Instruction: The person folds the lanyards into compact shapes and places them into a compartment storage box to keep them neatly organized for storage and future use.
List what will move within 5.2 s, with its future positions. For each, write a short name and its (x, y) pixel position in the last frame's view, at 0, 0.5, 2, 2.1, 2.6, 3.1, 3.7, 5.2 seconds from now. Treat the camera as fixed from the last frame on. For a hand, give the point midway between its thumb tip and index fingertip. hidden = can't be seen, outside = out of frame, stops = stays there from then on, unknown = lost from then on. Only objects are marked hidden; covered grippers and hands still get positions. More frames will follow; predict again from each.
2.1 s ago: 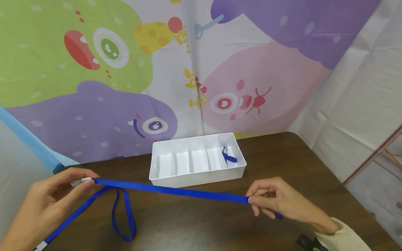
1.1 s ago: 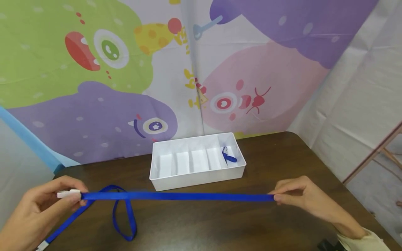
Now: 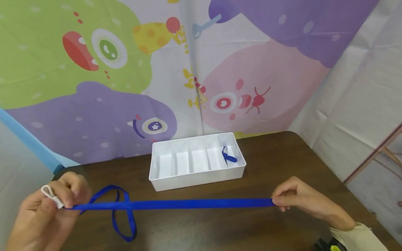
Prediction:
blue lanyard with white clip: (168, 204) (175, 215) (185, 224) (188, 227) (188, 239) (198, 239) (199, 236) (190, 195)
left hand: (70, 197) (87, 200) (159, 197) (167, 199) (195, 211) (205, 207) (206, 205) (143, 201)
right hand: (270, 199) (270, 197) (242, 200) (238, 200) (216, 208) (211, 204) (211, 207) (236, 178)

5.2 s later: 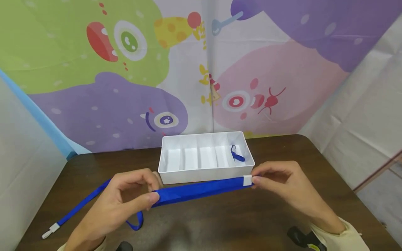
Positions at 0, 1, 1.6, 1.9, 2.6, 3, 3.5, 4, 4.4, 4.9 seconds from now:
blue lanyard with white clip: (202, 189) (206, 184) (206, 188) (206, 186) (206, 183) (206, 189) (208, 197) (206, 204) (204, 201) (202, 201)
left hand: (158, 191) (164, 181) (168, 180) (167, 185) (163, 181) (158, 190) (163, 200) (162, 210) (160, 202) (167, 193)
right hand: (248, 176) (250, 170) (252, 179) (251, 180) (250, 179) (251, 181) (253, 187) (249, 188) (245, 187) (241, 189)

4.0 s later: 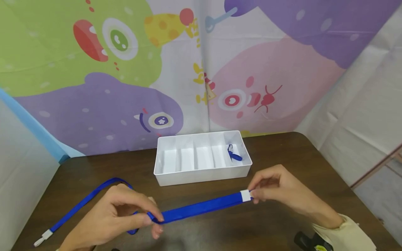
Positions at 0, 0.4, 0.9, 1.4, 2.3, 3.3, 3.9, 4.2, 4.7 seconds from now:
blue lanyard with white clip: (202, 208) (200, 204) (198, 204) (198, 203) (200, 201) (204, 194) (209, 202) (211, 203) (207, 193)
left hand: (156, 215) (153, 207) (162, 197) (176, 191) (209, 195) (198, 191) (198, 199) (191, 197) (183, 190)
right hand: (246, 189) (242, 188) (239, 190) (230, 189) (210, 192) (220, 187) (227, 190) stops

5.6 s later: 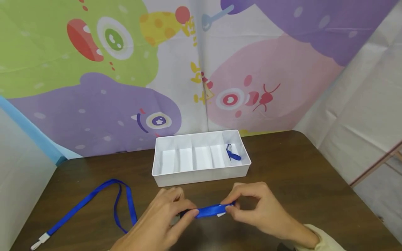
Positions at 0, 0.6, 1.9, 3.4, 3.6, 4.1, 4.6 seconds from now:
blue lanyard with white clip: (207, 211) (208, 224) (205, 212) (208, 201) (207, 203) (207, 214) (207, 219)
left hand: (197, 209) (195, 226) (196, 208) (204, 200) (203, 202) (201, 213) (203, 214)
right hand: (222, 203) (221, 209) (209, 203) (210, 191) (211, 196) (211, 209) (208, 213)

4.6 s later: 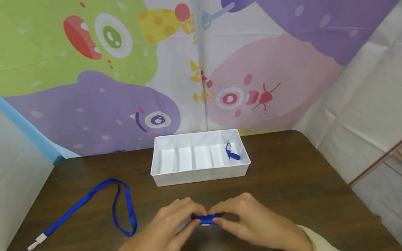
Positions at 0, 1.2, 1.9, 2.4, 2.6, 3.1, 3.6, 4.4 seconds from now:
blue lanyard with white clip: (207, 220) (197, 148) (196, 156) (196, 160) (202, 160) stops
blue lanyard with white clip: (111, 181) (111, 181) (111, 181) (111, 181) (111, 181) (111, 181) (135, 183) (213, 191)
left hand: (202, 214) (174, 178) (175, 182) (173, 182) (168, 178) (145, 207) unknown
right hand: (207, 213) (198, 147) (199, 153) (195, 163) (200, 169) (206, 206) (190, 217) (229, 193)

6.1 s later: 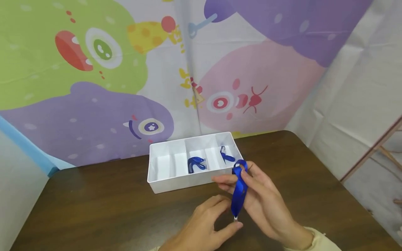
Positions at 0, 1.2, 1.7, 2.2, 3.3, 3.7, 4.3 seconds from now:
blue lanyard with white clip: (239, 188) (217, 233) (210, 206) (215, 198) (216, 227) (216, 224) (212, 219)
left hand: (235, 209) (192, 215) (169, 200) (155, 186) (136, 224) (134, 224) (135, 218)
right hand: (237, 170) (207, 211) (217, 207) (227, 197) (235, 224) (235, 221) (231, 219)

